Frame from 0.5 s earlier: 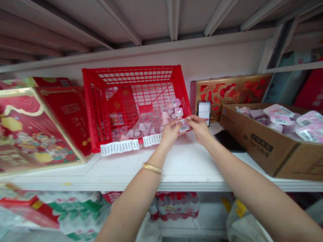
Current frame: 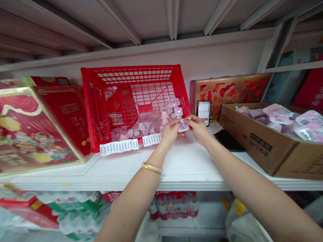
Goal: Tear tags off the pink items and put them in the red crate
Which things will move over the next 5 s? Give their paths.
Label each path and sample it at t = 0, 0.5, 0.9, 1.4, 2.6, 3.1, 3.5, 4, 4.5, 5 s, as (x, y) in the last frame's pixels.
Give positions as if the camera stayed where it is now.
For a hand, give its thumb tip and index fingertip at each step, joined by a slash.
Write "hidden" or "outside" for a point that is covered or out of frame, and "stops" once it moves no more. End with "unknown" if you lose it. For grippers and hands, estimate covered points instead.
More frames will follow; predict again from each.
pink jelly cup: (183, 126) (183, 124) (205, 112) hidden hidden hidden hidden hidden hidden hidden
pink jelly cup: hidden hidden hidden hidden hidden (147, 118) (183, 118) (184, 126) (185, 128) (186, 130)
small white tag: (181, 120) (181, 119) (208, 106) hidden hidden hidden hidden hidden hidden hidden
small white tag: hidden hidden hidden hidden (166, 136) (173, 133) (199, 115) (192, 117) (188, 122) (186, 123)
left hand: (182, 121)/(184, 119) (182, 121)/(182, 118) (207, 111)/(203, 107) (266, 92)/(258, 78) (146, 130)/(145, 126) (149, 117)/(149, 113) (181, 117)/(180, 115) (191, 127)/(184, 122) (190, 127)/(186, 123) (187, 125)/(187, 123)
right hand: (184, 120)/(186, 121) (183, 119)/(186, 119) (206, 109)/(209, 107) unknown

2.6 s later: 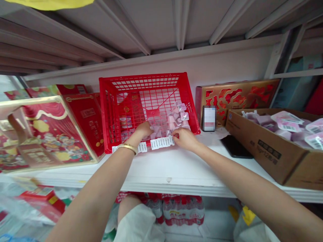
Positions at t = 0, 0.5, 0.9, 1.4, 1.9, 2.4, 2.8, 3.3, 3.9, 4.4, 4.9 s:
pink jelly cup: hidden (155, 122) (190, 123) (190, 131) (191, 133) (192, 134) (193, 134) (193, 134) (192, 134) (202, 124) (293, 99)
small white tag: (173, 140) (179, 137) (205, 120) (199, 122) (194, 127) (192, 128) (191, 129) (191, 129) (192, 129) (203, 118) (296, 90)
left hand: (153, 133)/(153, 130) (158, 122)/(158, 118) (188, 122)/(187, 120) (197, 132)/(190, 127) (197, 132)/(193, 127) (193, 130)/(194, 128) (193, 130)/(194, 128) (194, 129)/(194, 128) (194, 130)/(193, 128) (205, 121)/(202, 119) (282, 102)/(279, 94)
right hand: (174, 138)/(171, 138) (182, 135)/(181, 136) (208, 120)/(210, 121) (202, 123)/(204, 123) (199, 127)/(200, 127) (197, 128)/(198, 128) (196, 129)/(197, 128) (196, 129)/(197, 129) (195, 130)/(197, 131) (205, 119)/(208, 120) (287, 94)/(303, 90)

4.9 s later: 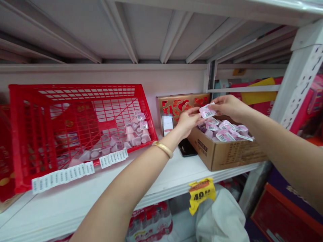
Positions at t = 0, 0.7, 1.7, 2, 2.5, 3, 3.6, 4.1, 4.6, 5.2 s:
pink jelly cup: (207, 112) hidden (217, 121) stops
pink jelly cup: hidden hidden (116, 141) (120, 134) (151, 143) (150, 147) (150, 149) (150, 149) (150, 148) (151, 146)
small white tag: (207, 106) hidden (217, 116) stops
small white tag: hidden hidden (126, 155) (132, 150) (158, 134) (150, 143) (149, 143) (149, 144) (150, 143) (151, 141)
left hand: (203, 114)/(201, 108) (143, 128)/(147, 123) (114, 144)/(117, 137) (119, 136)/(121, 130) (153, 141)/(153, 137) (154, 148)/(154, 142) (152, 144)/(154, 142) (153, 145)/(155, 142) (151, 144)/(154, 142) (151, 143)/(153, 140)
right hand: (204, 108)/(211, 106) (182, 116)/(181, 113) (129, 151)/(126, 152) (135, 148)/(134, 149) (160, 133)/(163, 133) (153, 142)/(157, 142) (152, 142)/(156, 143) (150, 145)/(155, 145) (151, 144)/(155, 144) (151, 141)/(155, 142)

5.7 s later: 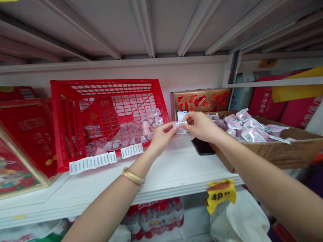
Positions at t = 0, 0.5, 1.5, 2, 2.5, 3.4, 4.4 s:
pink jelly cup: (180, 128) (218, 118) hidden hidden hidden hidden hidden
small white tag: hidden hidden (142, 149) (141, 149) (154, 144) (172, 133) (167, 136)
left hand: (181, 127)/(179, 123) (211, 124)/(208, 113) (125, 149)/(127, 143) (121, 152)/(126, 144) unknown
right hand: (181, 126)/(184, 125) (213, 108)/(219, 105) (143, 147)/(140, 148) (144, 147)/(141, 148) (157, 142)/(157, 142) (175, 133)/(177, 132) (171, 136)/(174, 136)

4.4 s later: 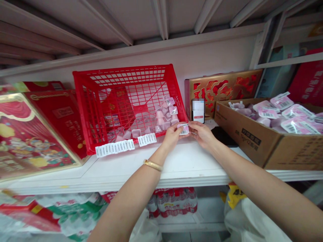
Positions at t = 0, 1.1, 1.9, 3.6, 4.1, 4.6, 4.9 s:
pink jelly cup: hidden hidden hidden hidden hidden (155, 113) (183, 126)
small white tag: hidden hidden hidden (154, 139) (154, 138) (168, 129) (193, 117)
left hand: (185, 127)/(186, 124) (185, 127)/(188, 124) (187, 125)/(187, 123) (139, 131)/(141, 126) (135, 138)/(138, 130) (158, 115)/(153, 110) (185, 125)/(179, 123)
right hand: (188, 125)/(191, 124) (188, 124)/(189, 126) (185, 123)/(189, 123) (168, 133)/(164, 132) (156, 136)/(154, 137) (172, 128)/(173, 129) (199, 115)/(201, 116)

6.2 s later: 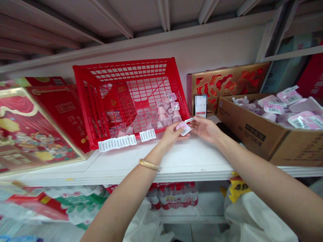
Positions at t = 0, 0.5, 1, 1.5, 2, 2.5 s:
small white tag: (189, 120) (185, 123) (184, 124) (183, 124) (185, 125) (183, 126)
right hand: (193, 119)/(194, 119) (189, 121)/(192, 122) (189, 122)/(191, 123) (188, 122)/(190, 123) (189, 120)/(190, 122) (185, 126)/(188, 127)

